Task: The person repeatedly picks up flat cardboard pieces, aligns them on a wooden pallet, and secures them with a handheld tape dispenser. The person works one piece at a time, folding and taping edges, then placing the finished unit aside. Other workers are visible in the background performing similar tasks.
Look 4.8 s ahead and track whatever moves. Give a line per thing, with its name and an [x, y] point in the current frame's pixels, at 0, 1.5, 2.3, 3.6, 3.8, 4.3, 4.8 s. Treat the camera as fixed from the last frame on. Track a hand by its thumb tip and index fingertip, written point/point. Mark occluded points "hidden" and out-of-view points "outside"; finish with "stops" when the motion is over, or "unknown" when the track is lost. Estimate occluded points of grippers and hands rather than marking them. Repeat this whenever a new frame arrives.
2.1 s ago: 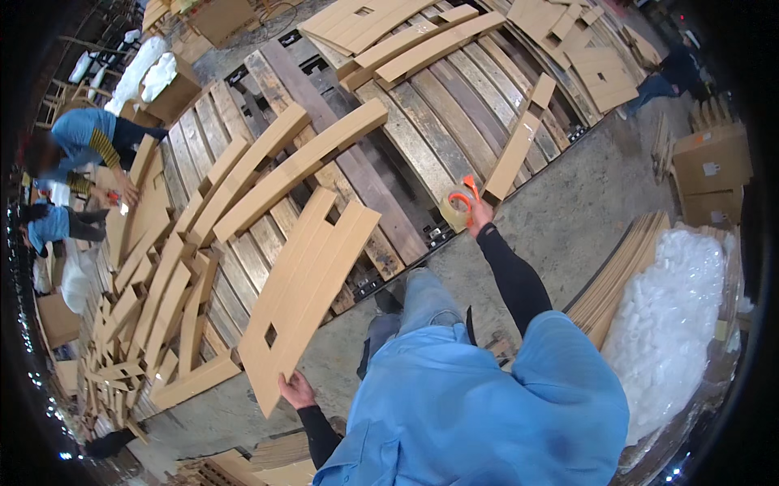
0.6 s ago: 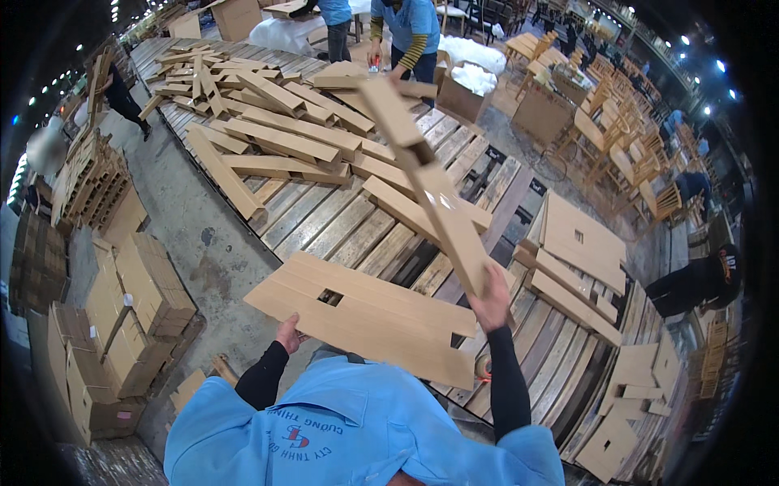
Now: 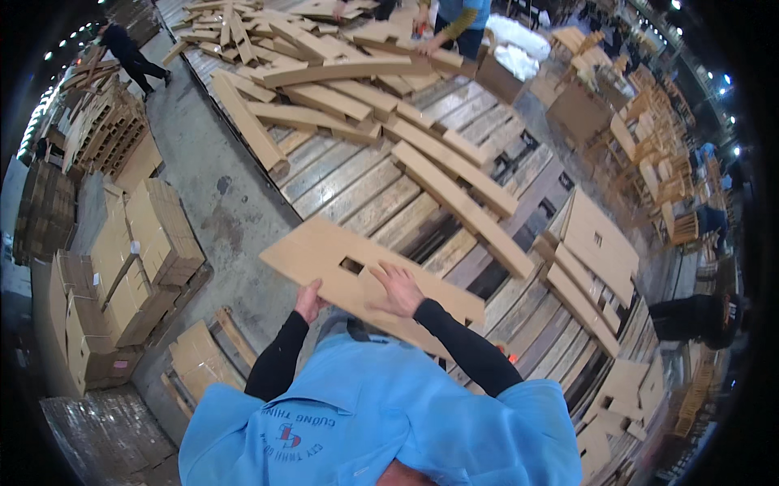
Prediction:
orange tape dispenser: [506, 355] [506, 355] [506, 355] [506, 355] [506, 355] [498, 365] [481, 274]
creased cardboard sheet with cutouts: [371, 286] [402, 261] [405, 249] [436, 269] [441, 264] [447, 269] [446, 269]
left hand: [319, 278]/[321, 274] [359, 281]/[362, 275] [384, 268]/[387, 266] [417, 275]/[423, 269] [418, 271]/[425, 262] [436, 282]/[440, 273] [436, 282]/[439, 273]
right hand: [370, 306]/[372, 267] [404, 314]/[402, 306] [442, 260]/[452, 240] [454, 290]/[450, 262] [460, 286]/[481, 268] [494, 366]/[498, 368] [484, 281]/[494, 265]

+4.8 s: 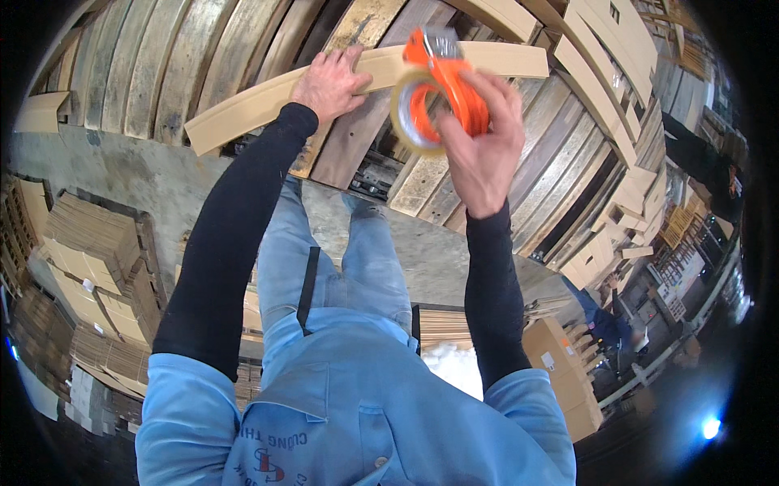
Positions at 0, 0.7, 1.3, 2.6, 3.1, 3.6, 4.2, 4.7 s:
orange tape dispenser: [438, 97] [407, 110] [395, 110] [387, 104] [442, 170] [471, 273] [416, 298] [414, 299]
creased cardboard sheet with cutouts: [370, 69] [374, 68] [376, 73] [362, 62] [335, 97] [202, 47] hidden hidden
left hand: [359, 96]/[358, 80] [361, 96]/[363, 77] [351, 100]/[367, 59] [377, 85]/[375, 57] [324, 125]/[341, 100] [140, 94]/[155, 56] [247, 149]/[240, 119] [288, 142]/[279, 117]
right hand: [448, 113]/[466, 75] [403, 130]/[405, 106] [390, 135]/[390, 107] [374, 123]/[375, 113] [440, 169]/[440, 150] [473, 271]/[480, 258] [417, 294]/[423, 288] [418, 300]/[421, 297]

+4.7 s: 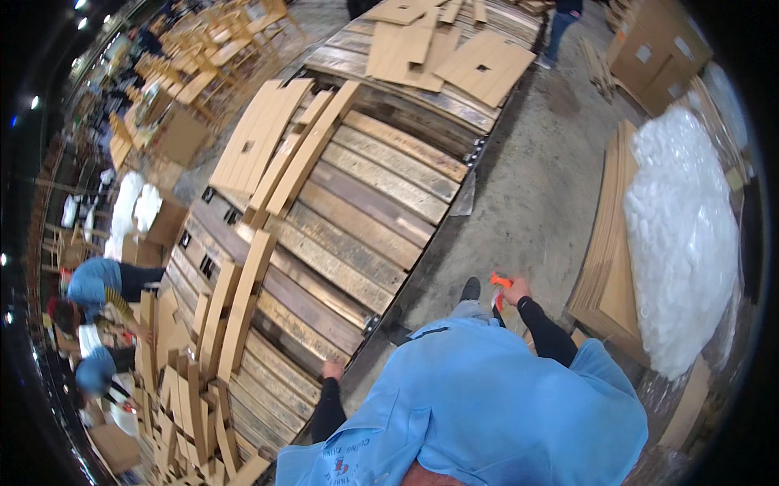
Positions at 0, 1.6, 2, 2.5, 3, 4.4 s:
orange tape dispenser: [500, 293] [607, 197] [583, 128] [592, 115] [605, 112] [535, 45]
stack of flat cardboard sheets: hidden hidden [508, 19] [508, 19] [508, 23] [495, 75]
left hand: [346, 356]/[335, 356] [492, 136]/[475, 139] [479, 135]/[462, 144] [510, 73]/[492, 84] [492, 44]/[480, 56] [447, 132]/[439, 149]
right hand: [500, 289]/[506, 283] [605, 196]/[604, 198] [586, 124]/[584, 127] [594, 110]/[593, 113] [607, 109]/[606, 112] [536, 45]/[532, 47]

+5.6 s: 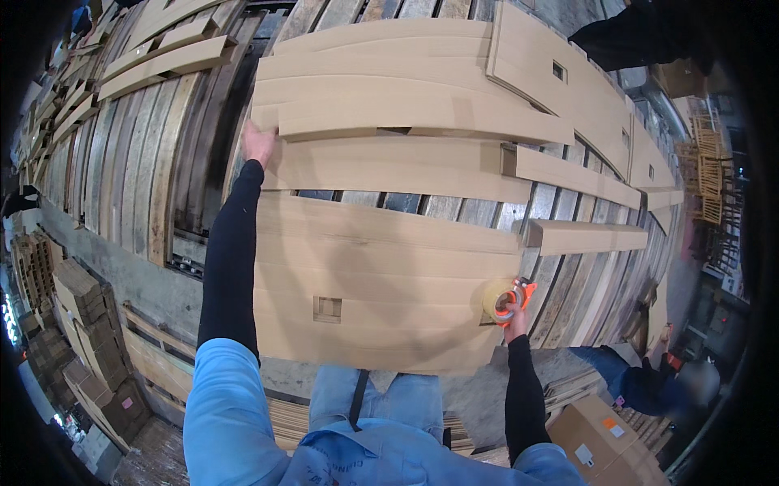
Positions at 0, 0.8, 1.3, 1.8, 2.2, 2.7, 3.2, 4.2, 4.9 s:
orange tape dispenser: [508, 300] [510, 299] [504, 291] [494, 332] [494, 366] [527, 330] [521, 327] stops
creased cardboard sheet with cutouts: [389, 97] [394, 101] [270, 44] hidden [319, 290] [395, 296] [372, 291] [366, 301] [367, 272]
left hand: [278, 128]/[253, 120] [307, 112]/[306, 102] outside unknown
right hand: [508, 305]/[508, 297] [509, 305]/[510, 296] [503, 294]/[506, 286] [491, 331]/[494, 323] [491, 360]/[491, 353] [527, 332]/[521, 331] [485, 323]/[508, 320] [410, 333]/[423, 330] [414, 268]/[418, 225]

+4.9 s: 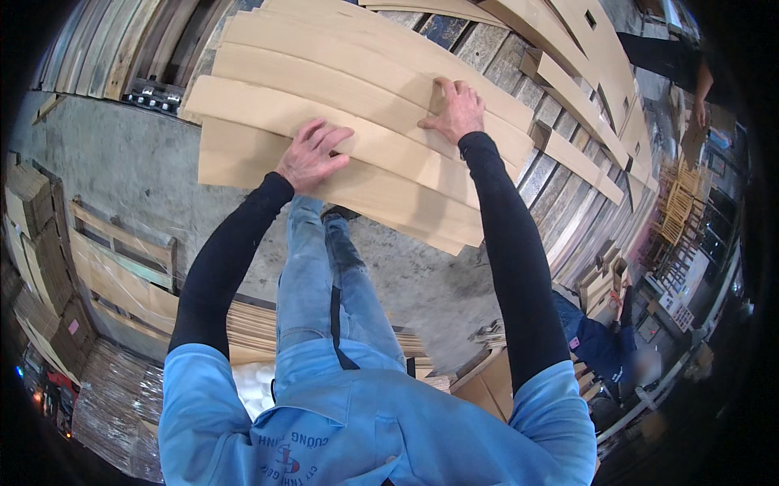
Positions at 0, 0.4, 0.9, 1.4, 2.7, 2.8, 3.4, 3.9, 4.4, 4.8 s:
orange tape dispenser: [512, 225] [512, 225] [512, 225] [512, 225] [420, 137] [416, 145] [408, 191] [413, 153] [411, 165] [410, 160]
creased cardboard sheet with cutouts: [365, 122] [361, 128] [383, 151] [429, 173] [382, 136] [378, 137] [387, 134] [391, 141] [378, 115] [383, 115]
left hand: [335, 161]/[336, 160] [336, 154]/[339, 153] [343, 160]/[358, 143] [344, 166]/[354, 147] [371, 150]/[379, 124] [370, 151]/[378, 124] [378, 144]/[401, 132] [360, 149]/[374, 120] [374, 111]/[378, 83] [365, 126]/[380, 102]
right hand: [423, 124]/[439, 81] [404, 160]/[403, 133] [390, 181]/[381, 158] [509, 238]/[508, 250] [414, 150]/[416, 128] [411, 162]/[416, 140] [388, 207]/[400, 184] [391, 179]/[403, 153] stops

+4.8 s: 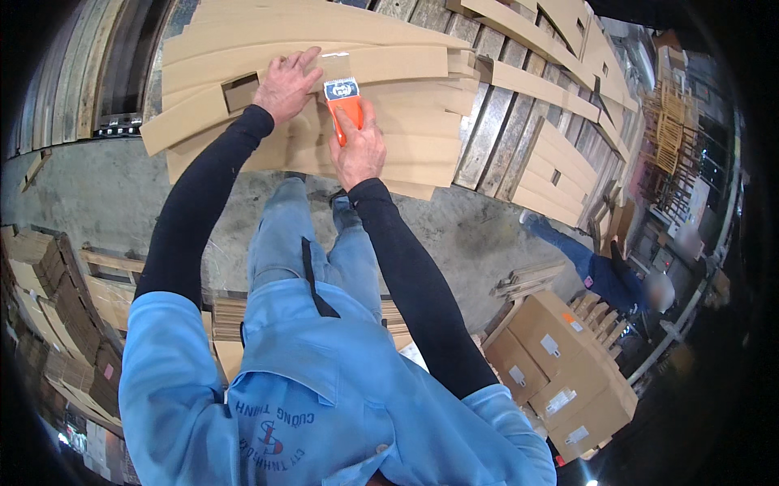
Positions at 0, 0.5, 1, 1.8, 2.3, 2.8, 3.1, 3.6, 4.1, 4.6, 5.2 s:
orange tape dispenser: [344, 109] [349, 126] [346, 109] [451, 196] [379, 207] [411, 234] [417, 213] [444, 171] [445, 155] stops
creased cardboard sheet with cutouts: [314, 115] [314, 115] [314, 115] [314, 115] [314, 115] [293, 90] [270, 84] [346, 72] [322, 66] [292, 72] [318, 99]
left hand: [307, 96]/[314, 71] [308, 92]/[319, 67] [339, 85]/[339, 55] unknown
right hand: [336, 139]/[338, 111] [340, 153]/[345, 125] [340, 122]/[342, 106] [453, 199]/[468, 186] [383, 215]/[405, 196] [424, 238]/[424, 231] [431, 221]/[430, 215] [450, 173]/[462, 176] [344, 102]/[333, 70] [346, 118]/[339, 85] [356, 151]/[353, 138]

